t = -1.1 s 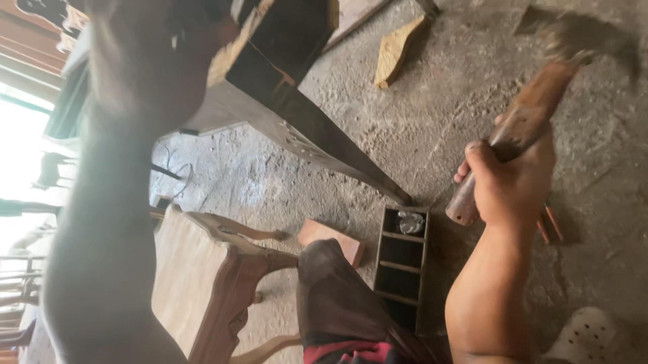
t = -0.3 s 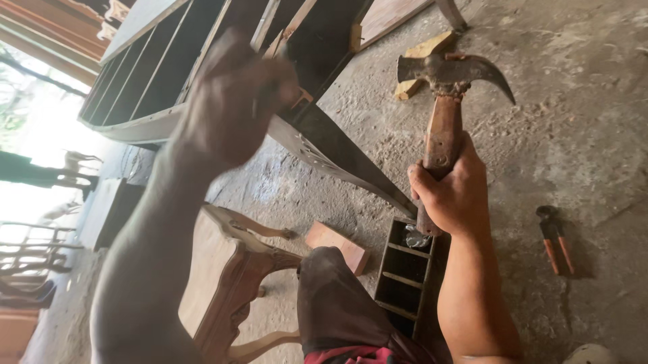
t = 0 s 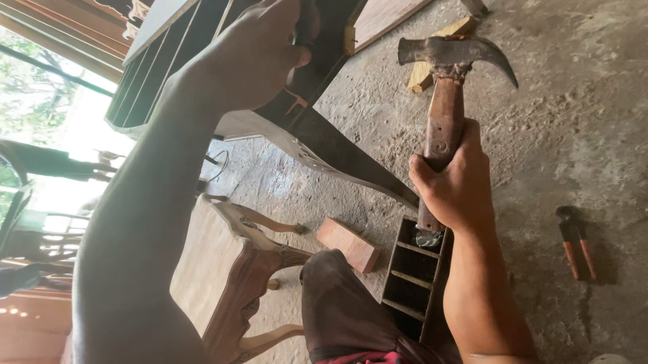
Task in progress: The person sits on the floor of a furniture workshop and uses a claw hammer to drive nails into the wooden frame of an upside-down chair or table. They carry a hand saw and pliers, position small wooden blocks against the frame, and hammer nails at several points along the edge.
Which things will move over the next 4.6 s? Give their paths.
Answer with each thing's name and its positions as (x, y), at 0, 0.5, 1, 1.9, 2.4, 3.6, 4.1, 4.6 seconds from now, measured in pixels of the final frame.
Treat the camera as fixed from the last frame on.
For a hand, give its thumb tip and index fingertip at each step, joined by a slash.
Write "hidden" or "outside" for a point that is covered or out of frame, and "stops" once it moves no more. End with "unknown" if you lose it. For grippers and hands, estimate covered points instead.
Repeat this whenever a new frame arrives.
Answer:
claw hammer with wooden handle: (447, 106) (449, 92) (581, 87) (615, 76) (614, 106) (577, 76) (436, 70) (421, 112)
small dark metal hand tool: (307, 25) (314, 40) (322, 40) (327, 34) (328, 47) hidden (324, 45) hidden
left hand: (306, 47)/(303, 31) (298, 71)/(308, 57) (310, 72)/(305, 52) (308, 69)/(308, 43) (304, 72)/(307, 51) unknown
right hand: (418, 156)/(444, 131) (418, 144)/(449, 102) (482, 104)/(494, 98) (506, 113)/(547, 76) (476, 125)/(500, 97) (482, 126)/(502, 108) (434, 131)/(447, 120) (409, 165)/(425, 151)

